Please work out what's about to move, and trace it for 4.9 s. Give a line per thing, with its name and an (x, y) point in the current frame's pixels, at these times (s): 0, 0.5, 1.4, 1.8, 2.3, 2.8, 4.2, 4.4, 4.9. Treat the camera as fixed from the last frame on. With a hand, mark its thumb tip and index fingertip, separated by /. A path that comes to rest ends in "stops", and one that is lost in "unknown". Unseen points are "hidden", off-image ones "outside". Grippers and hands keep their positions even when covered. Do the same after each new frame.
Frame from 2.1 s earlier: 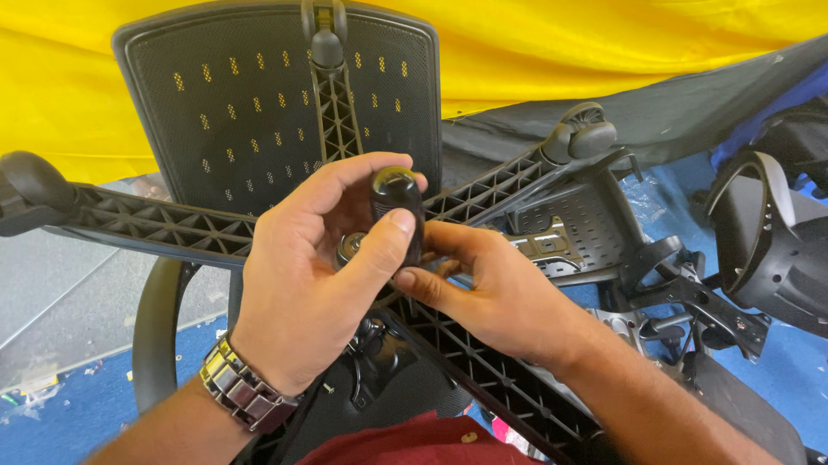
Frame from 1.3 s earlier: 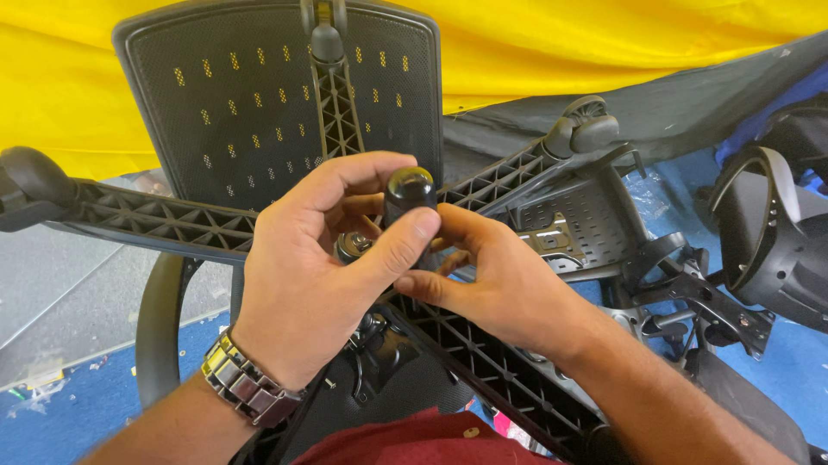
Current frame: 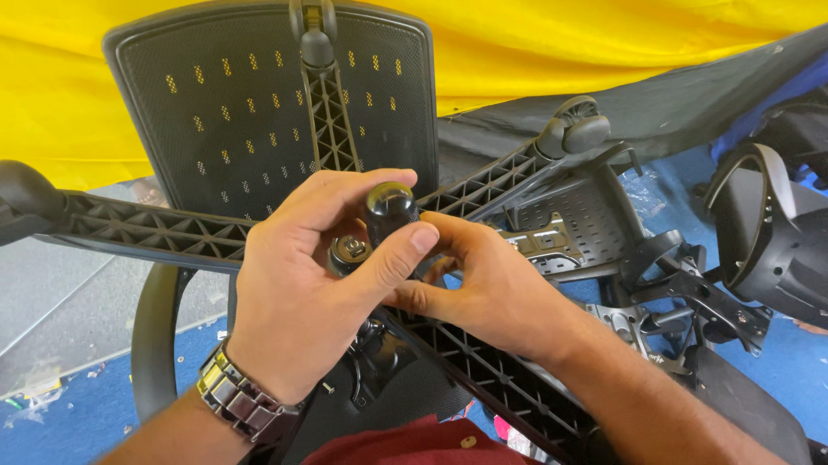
right hand: (388, 291)/(388, 252) (389, 291)/(385, 261) (387, 288)/(379, 254) (383, 294)/(389, 255) (389, 284)/(388, 239) (394, 273)/(390, 241) (392, 280)/(389, 241) (393, 281)/(395, 254) (393, 287)/(393, 244)

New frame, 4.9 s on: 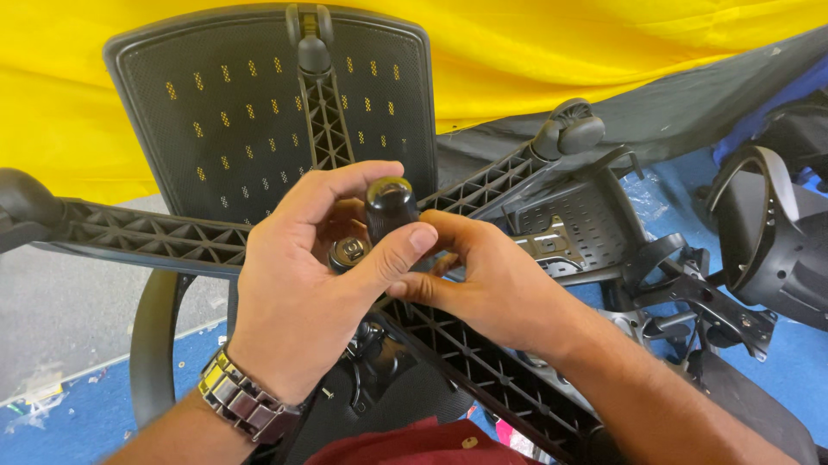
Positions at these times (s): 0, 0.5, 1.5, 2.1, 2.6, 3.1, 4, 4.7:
left hand: (419, 238)/(395, 176) (417, 240)/(396, 180) (412, 233)/(397, 173) (409, 233)/(397, 173) (412, 238)/(395, 174) (413, 238)/(392, 172) (402, 233)/(394, 173) (416, 235)/(395, 171)

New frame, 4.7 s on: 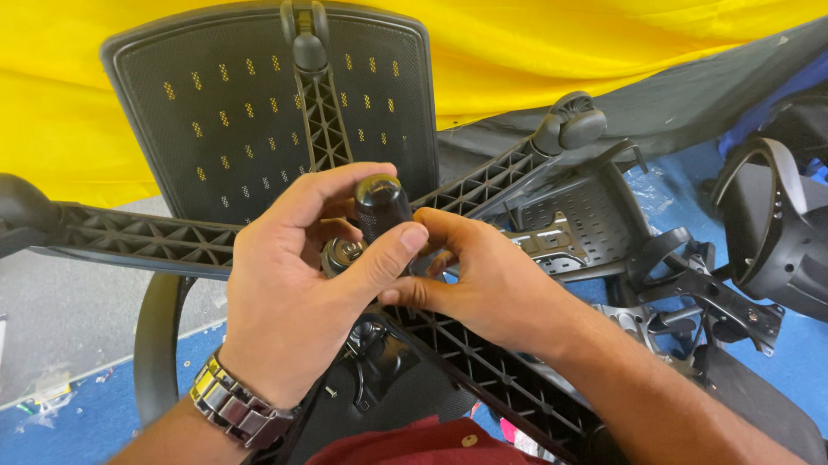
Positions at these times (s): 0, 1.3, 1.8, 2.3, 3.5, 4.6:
left hand: (414, 237)/(392, 172) (403, 223)/(391, 170) (393, 223)/(381, 161) (403, 227)/(379, 162) (406, 227)/(384, 166) (411, 229)/(390, 172)
right hand: (389, 297)/(394, 250) (385, 279)/(376, 242) (391, 276)/(383, 244) (384, 285)/(375, 239) (390, 278)/(388, 243) (386, 289)/(392, 237)

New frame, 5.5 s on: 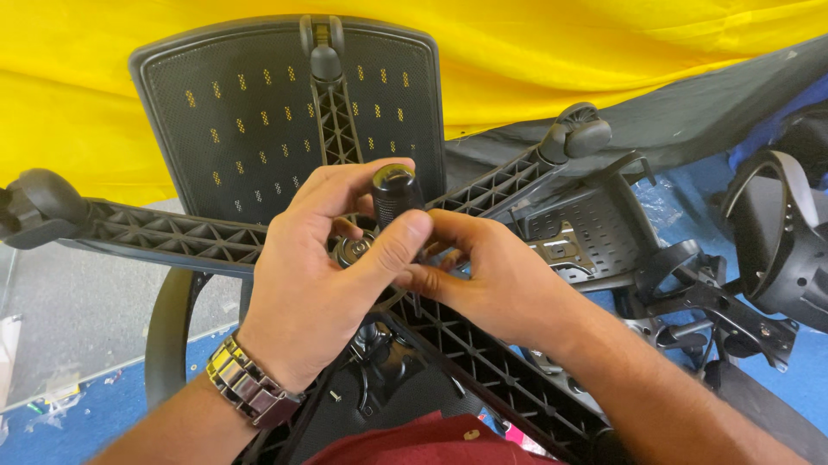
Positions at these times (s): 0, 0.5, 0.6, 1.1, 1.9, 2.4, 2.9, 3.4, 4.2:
right hand: (395, 280)/(396, 239) (397, 280)/(395, 237) (397, 288)/(402, 247) (397, 285)/(404, 255) (399, 283)/(394, 251) (397, 288)/(399, 245) (396, 287)/(394, 252) (398, 281)/(390, 245) (390, 303)/(401, 243)

